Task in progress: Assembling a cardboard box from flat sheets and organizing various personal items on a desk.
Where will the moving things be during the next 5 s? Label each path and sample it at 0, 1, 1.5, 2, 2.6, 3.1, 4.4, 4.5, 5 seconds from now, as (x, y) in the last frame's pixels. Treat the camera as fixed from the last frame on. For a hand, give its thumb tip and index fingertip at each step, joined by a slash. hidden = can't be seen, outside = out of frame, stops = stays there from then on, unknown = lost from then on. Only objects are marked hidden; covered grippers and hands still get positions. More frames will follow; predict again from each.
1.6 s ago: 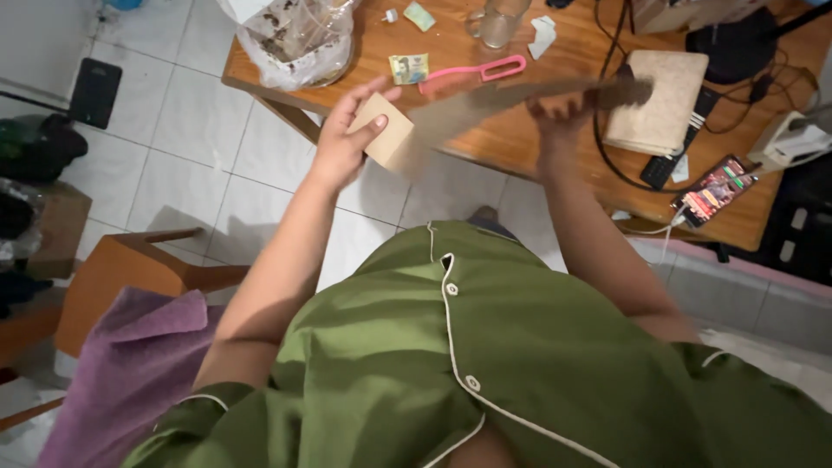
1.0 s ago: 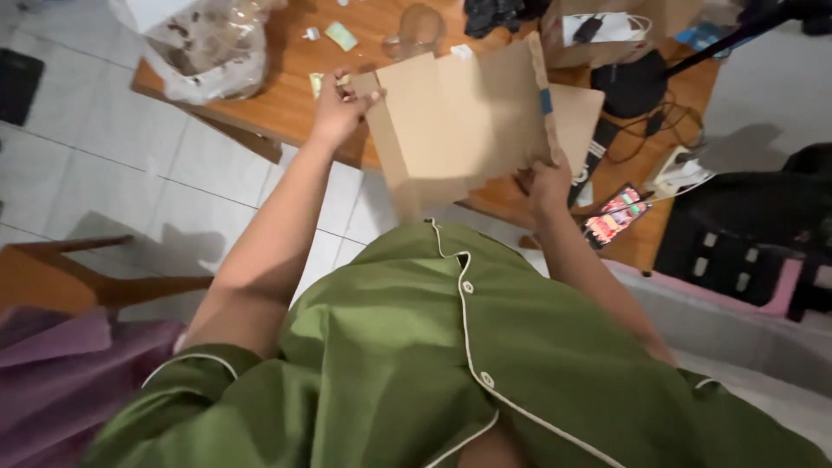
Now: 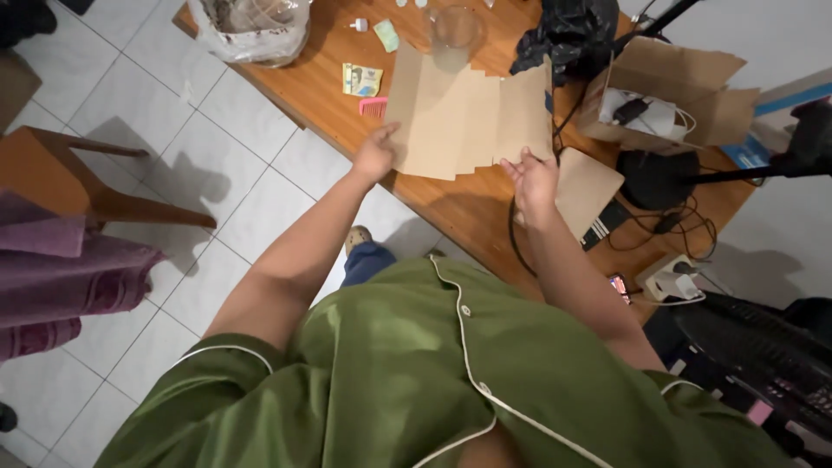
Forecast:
left hand: (389, 149)/(398, 125) (405, 181)/(399, 144) (429, 208)/(430, 168) (414, 185)/(410, 179) (429, 214)/(425, 166) (427, 224)/(434, 167) (421, 181)/(426, 165) (422, 172)/(422, 167) (419, 199)/(419, 169)
right hand: (525, 146)/(526, 142) (452, 214)/(442, 166) (453, 180)/(448, 176) (450, 182)/(454, 174) (454, 167)/(464, 153) (458, 168)/(461, 160) (457, 178)/(456, 174) (456, 171)/(460, 166) (456, 182)/(458, 175)

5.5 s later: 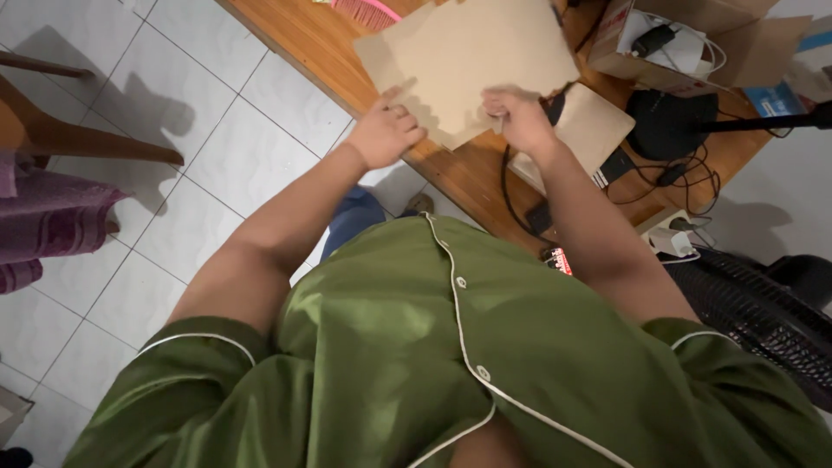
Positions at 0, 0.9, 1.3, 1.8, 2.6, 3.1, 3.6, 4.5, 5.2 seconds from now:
flat brown cardboard box sheet: (468, 68) (442, 62) (442, 59) (441, 58) (435, 80) (436, 98) (442, 105) (416, 129) (408, 127)
left hand: (408, 138)/(420, 132) (415, 128)/(425, 103) (401, 139)/(414, 106) (382, 136)/(412, 113) (376, 107)/(379, 102) (387, 123)/(365, 80) (383, 123)/(375, 115) (378, 118)/(375, 85) (408, 153)/(433, 126)
right hand: (500, 115)/(483, 102) (464, 136)/(468, 128) (454, 130)/(460, 109) (442, 145)/(448, 107) (475, 120)/(471, 116) (470, 111)/(466, 81) (454, 144)/(461, 110) (462, 119)/(498, 73) (461, 120)/(465, 95)

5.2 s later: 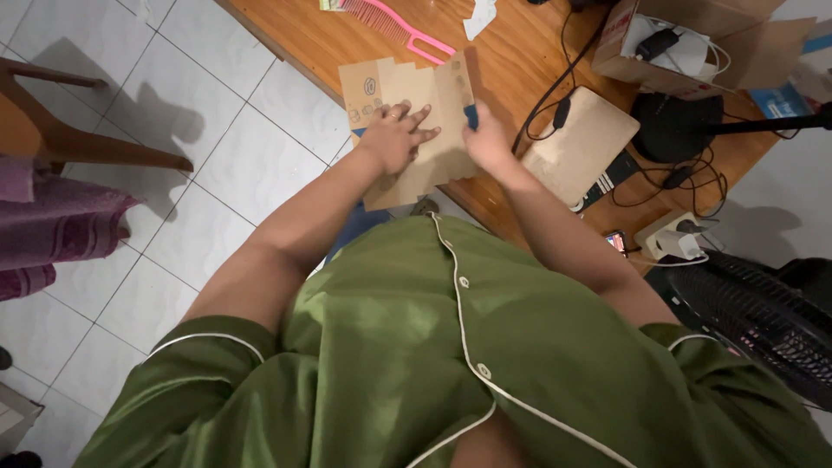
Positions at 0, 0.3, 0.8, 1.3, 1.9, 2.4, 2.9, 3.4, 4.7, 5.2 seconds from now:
flat brown cardboard box sheet: (413, 130) (403, 131) (403, 131) (398, 132) (386, 115) (393, 87) (383, 87) (374, 92) (365, 103) (366, 88)
left hand: (414, 156)/(439, 129) (412, 161)/(423, 122) (406, 163)/(408, 121) (394, 176)/(394, 144) (338, 113)/(331, 95) (400, 138)/(419, 115) (407, 173)/(422, 138) (423, 180)/(441, 149) (422, 189)/(450, 141) (419, 183)/(442, 152)
right hand: (466, 123)/(470, 98) (442, 138)/(452, 81) (420, 146)/(420, 85) (398, 156)/(408, 104) (442, 108)/(451, 57) (472, 114)/(492, 80) (470, 158)/(470, 132) (440, 181)/(451, 163) (453, 136)/(461, 123) (463, 89)/(475, 51)

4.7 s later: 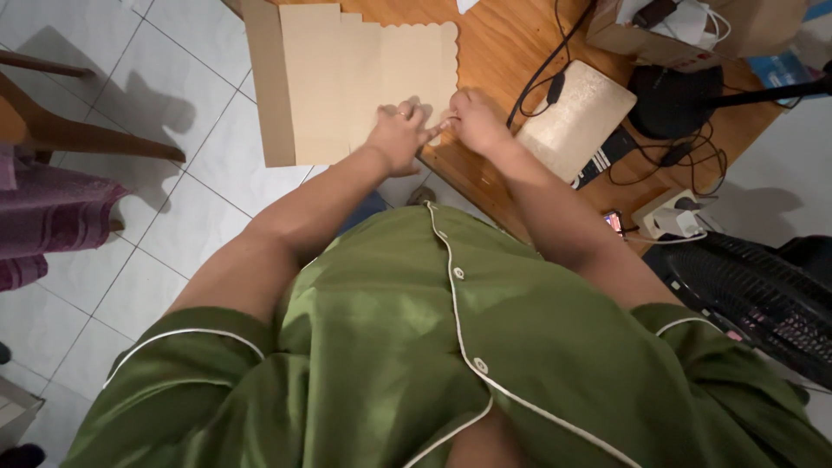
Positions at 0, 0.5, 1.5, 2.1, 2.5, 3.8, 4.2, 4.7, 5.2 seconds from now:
flat brown cardboard box sheet: (356, 86) (357, 71) (358, 71) (350, 70) (349, 63) (367, 76) (380, 78) (378, 80) (379, 87)
left hand: (416, 174)/(444, 124) (413, 167)/(436, 135) (399, 122)/(411, 88) (375, 132)/(400, 80) (373, 133)/(398, 52) (379, 159)/(411, 98) (401, 144)/(407, 114) (401, 161)/(404, 120) (407, 161)/(417, 124)
right hand: (447, 119)/(456, 105) (457, 70)/(468, 30) (432, 86)/(452, 69) (432, 85)/(425, 43) (426, 87)/(420, 62) (424, 123)/(460, 61) (430, 167)/(433, 119) (437, 127)/(444, 124) (463, 145)/(455, 135)

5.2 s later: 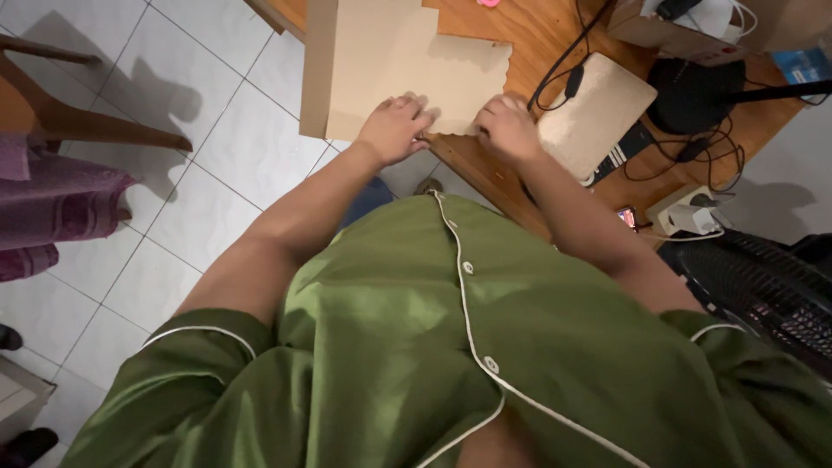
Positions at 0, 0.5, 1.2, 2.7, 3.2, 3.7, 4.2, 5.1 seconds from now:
flat brown cardboard box sheet: (398, 72) (400, 65) (400, 61) (400, 64) (416, 62) (415, 57) (414, 62) (407, 50)
left hand: (424, 148)/(436, 111) (427, 127)/(426, 110) (432, 116)/(424, 107) (421, 129)/(429, 107) (407, 137)/(417, 102) (415, 139)/(403, 88) (408, 165)/(409, 109) (405, 93)/(423, 64)
right hand: (481, 133)/(473, 122) (468, 120)/(478, 116) (463, 115)/(477, 112) (433, 149)/(443, 95) (437, 154)/(452, 96) (428, 105)/(434, 100) (420, 136)/(419, 101) (423, 40)/outside

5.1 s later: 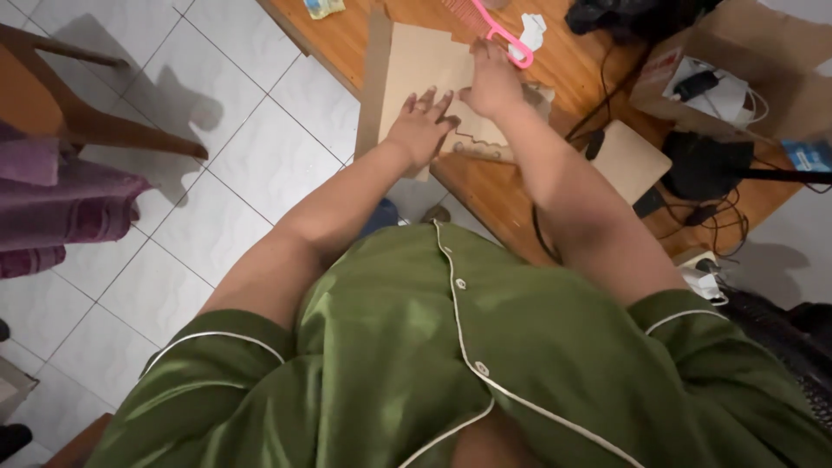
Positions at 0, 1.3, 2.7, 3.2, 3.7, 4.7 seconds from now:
flat brown cardboard box sheet: (445, 104) (442, 106) (449, 93) (476, 106) (469, 94) (468, 99)
left hand: (439, 143)/(459, 119) (439, 164)/(443, 107) (408, 140)/(411, 137) (427, 149)/(430, 120) (423, 180)/(432, 152) (418, 153)/(432, 140)
right hand: (460, 95)/(476, 41) (439, 138)/(447, 75) (439, 164)/(445, 113) (453, 149)/(478, 126) (443, 199)/(448, 142) (458, 157)/(455, 151)

